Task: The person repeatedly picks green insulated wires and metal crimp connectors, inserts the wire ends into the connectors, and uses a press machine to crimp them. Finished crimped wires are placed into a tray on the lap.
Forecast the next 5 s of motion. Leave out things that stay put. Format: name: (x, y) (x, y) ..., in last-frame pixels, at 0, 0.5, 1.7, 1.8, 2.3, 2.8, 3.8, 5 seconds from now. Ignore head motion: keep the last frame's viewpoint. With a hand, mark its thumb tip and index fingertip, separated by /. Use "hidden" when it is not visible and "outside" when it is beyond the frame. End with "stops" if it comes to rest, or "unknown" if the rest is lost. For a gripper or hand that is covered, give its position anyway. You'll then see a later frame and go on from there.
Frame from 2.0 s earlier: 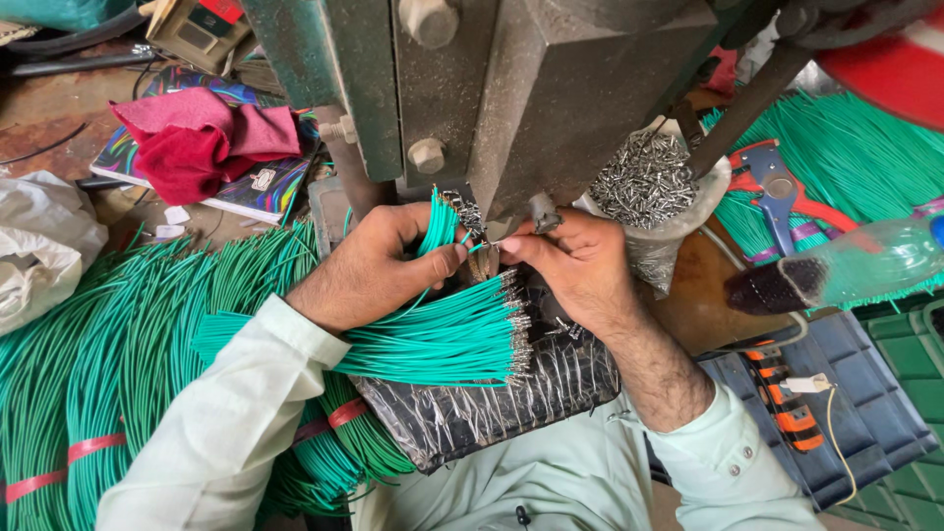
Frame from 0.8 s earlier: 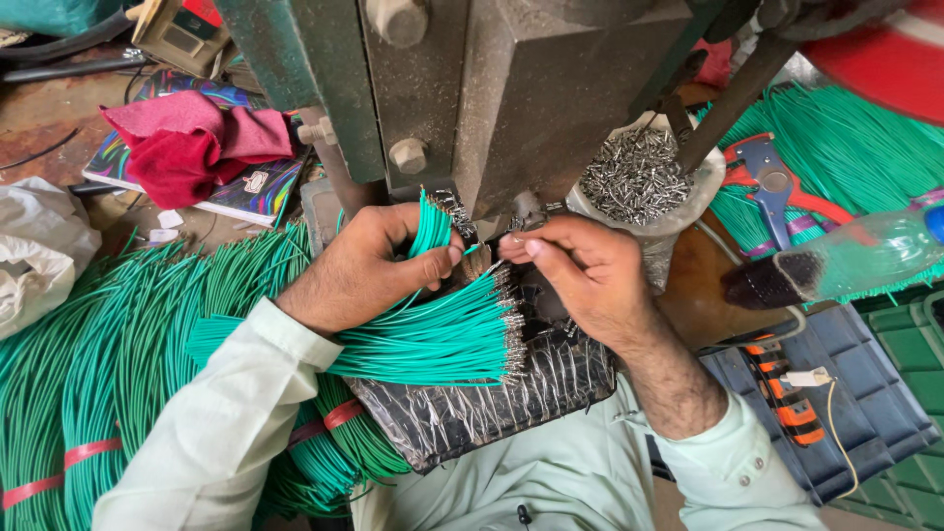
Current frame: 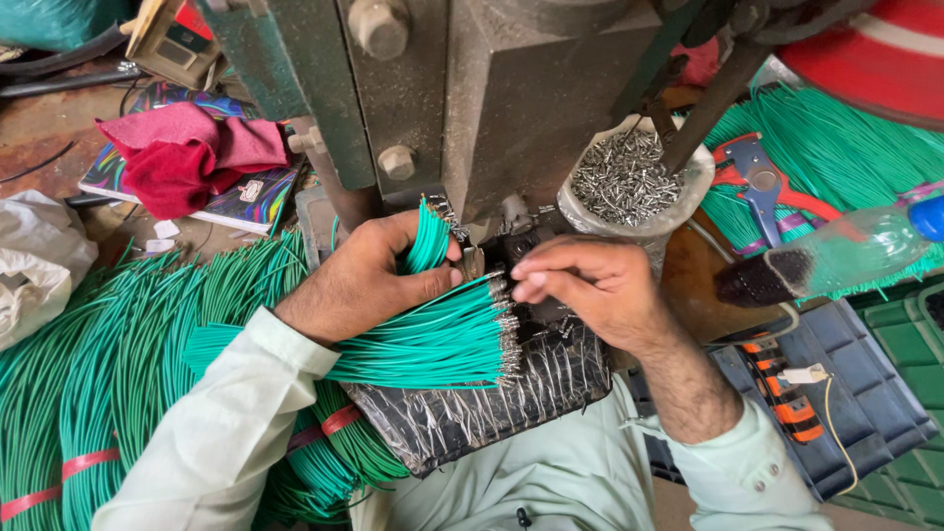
left hand: (455, 280)/(448, 262) (453, 262)/(447, 264) (451, 262)/(445, 262) (452, 261)/(446, 261) (449, 261)/(446, 271) (459, 267)/(455, 267) (454, 260)/(453, 267) (449, 265)/(453, 266)
right hand: (532, 279)/(522, 271) (541, 255)/(533, 246) (562, 300)/(561, 291) (561, 277)/(553, 268) (504, 247)/(500, 244) (514, 267)/(505, 254) (499, 251)/(499, 247) (517, 249)/(507, 239)

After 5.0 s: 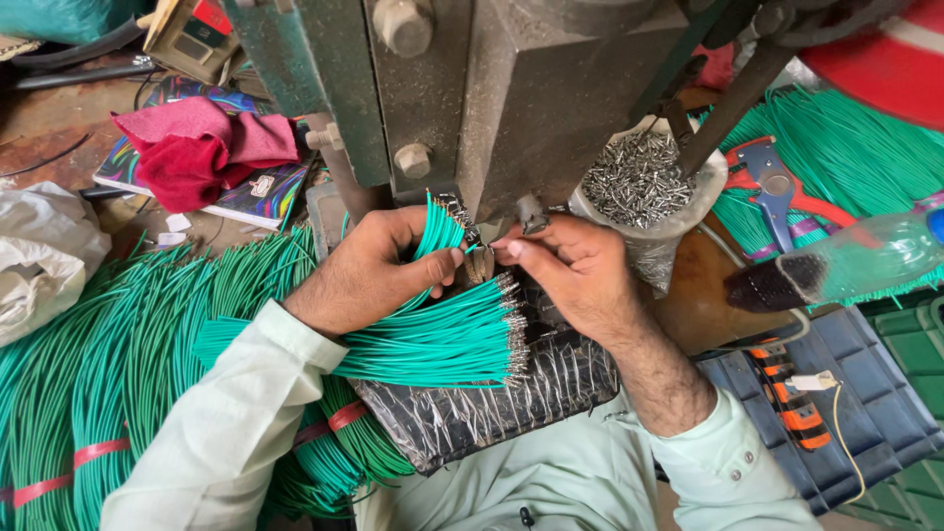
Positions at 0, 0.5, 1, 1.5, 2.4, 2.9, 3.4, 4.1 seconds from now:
right hand: (521, 247)/(511, 238) (501, 243)/(494, 238) (506, 255)/(501, 247) (545, 280)/(538, 271) (509, 263)/(501, 254) (547, 285)/(537, 270) (560, 268)/(545, 254) (510, 244)/(507, 240)

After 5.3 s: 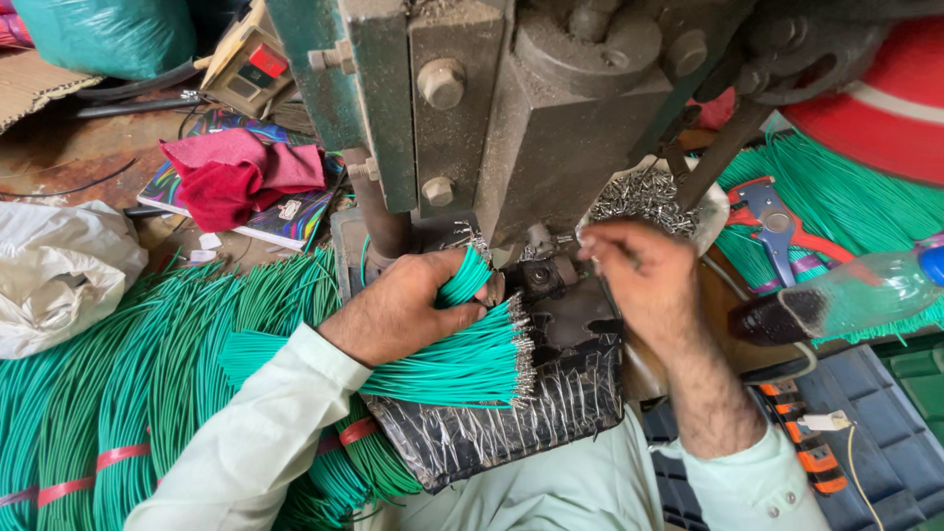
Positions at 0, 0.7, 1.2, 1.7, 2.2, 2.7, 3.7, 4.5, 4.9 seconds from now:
bundle of green wires: (437, 357) (440, 383) (433, 364) stops
left hand: (479, 315)/(474, 291) (472, 354)/(481, 334) (475, 302)/(478, 294) (462, 299)/(479, 290) (463, 294)/(477, 283) (462, 291)/(477, 274) (466, 285)/(478, 280) (473, 289)/(478, 288) (471, 287)/(475, 291)
right hand: (594, 246)/(586, 236) (581, 325)/(574, 319) (573, 283)/(563, 273) (512, 277)/(509, 269) (513, 276)/(512, 273) (554, 303)/(544, 291) (512, 276)/(506, 269) (567, 326)/(561, 312) (526, 276)/(521, 263)

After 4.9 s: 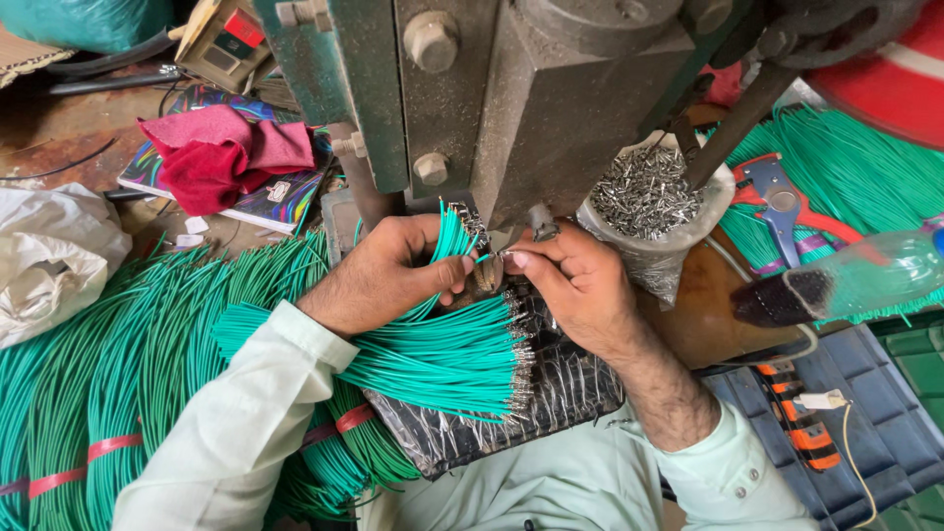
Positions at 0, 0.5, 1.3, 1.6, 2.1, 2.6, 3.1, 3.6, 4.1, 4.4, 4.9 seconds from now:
right hand: (525, 259)/(520, 245) (512, 259)/(512, 258) (547, 268)/(538, 262) (515, 256)/(512, 250) (515, 269)/(507, 259) (571, 298)/(569, 292) (514, 260)/(508, 252) (522, 274)/(512, 261) (573, 274)/(551, 266) (527, 257)/(523, 245) (510, 260)/(509, 256)

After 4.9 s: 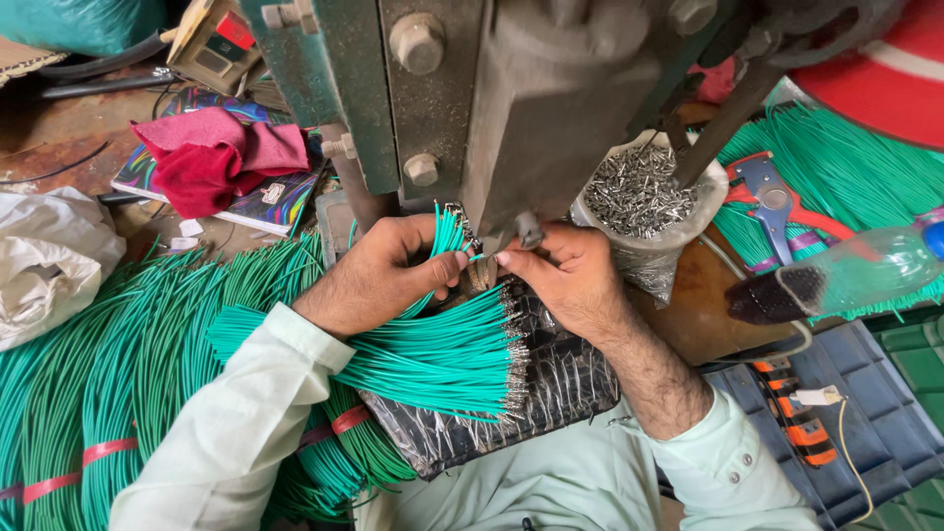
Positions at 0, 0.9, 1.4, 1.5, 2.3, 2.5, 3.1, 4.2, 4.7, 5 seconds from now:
left hand: (463, 263)/(466, 270) (465, 266)/(466, 271) (468, 264)/(462, 273) (465, 264)/(468, 267) (459, 262)/(465, 263) (465, 263)/(466, 267) (465, 282)/(468, 272) (466, 264)/(469, 269) (475, 288)/(469, 267) (470, 273)/(471, 271)
right hand: (505, 258)/(504, 254) (515, 257)/(511, 248) (505, 259)/(502, 252) (507, 262)/(501, 254) (520, 253)/(516, 241) (507, 260)/(503, 254) (570, 309)/(562, 295) (509, 262)/(508, 256) (618, 214)/(614, 195) (651, 190)/(644, 179)

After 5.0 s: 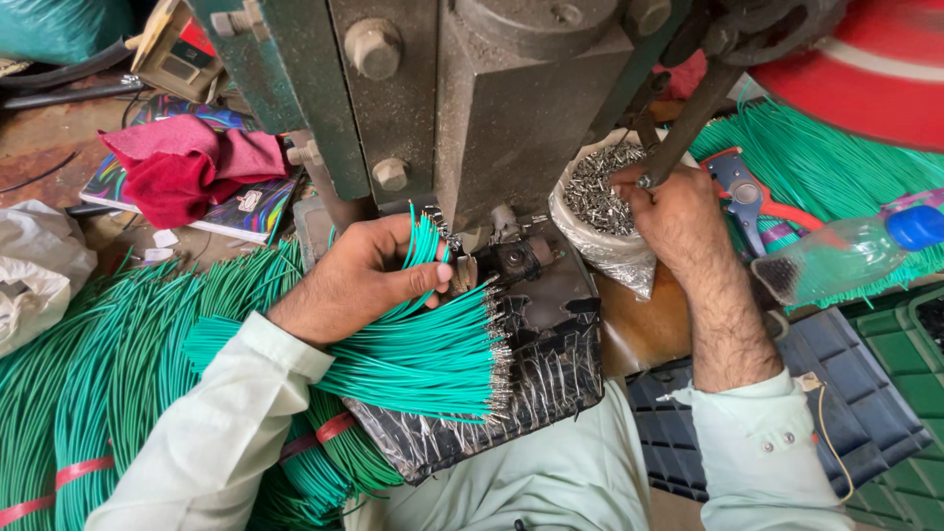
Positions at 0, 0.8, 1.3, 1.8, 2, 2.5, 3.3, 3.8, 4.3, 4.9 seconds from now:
left hand: (445, 275)/(447, 273) (440, 274)/(439, 276) (439, 267)/(441, 272) (448, 303)/(443, 276) (441, 268)/(443, 271) (436, 270)/(440, 273) (444, 285)/(442, 272) (437, 267)/(441, 273) stops
right hand: (624, 187)/(616, 176) (534, 257)/(523, 245) (482, 262)/(485, 261) (526, 287)/(522, 276) (534, 302)/(533, 291) (492, 261)/(486, 251) (550, 297)/(543, 282) (498, 266)/(486, 251) (485, 264)/(480, 255) (510, 312)/(506, 299)

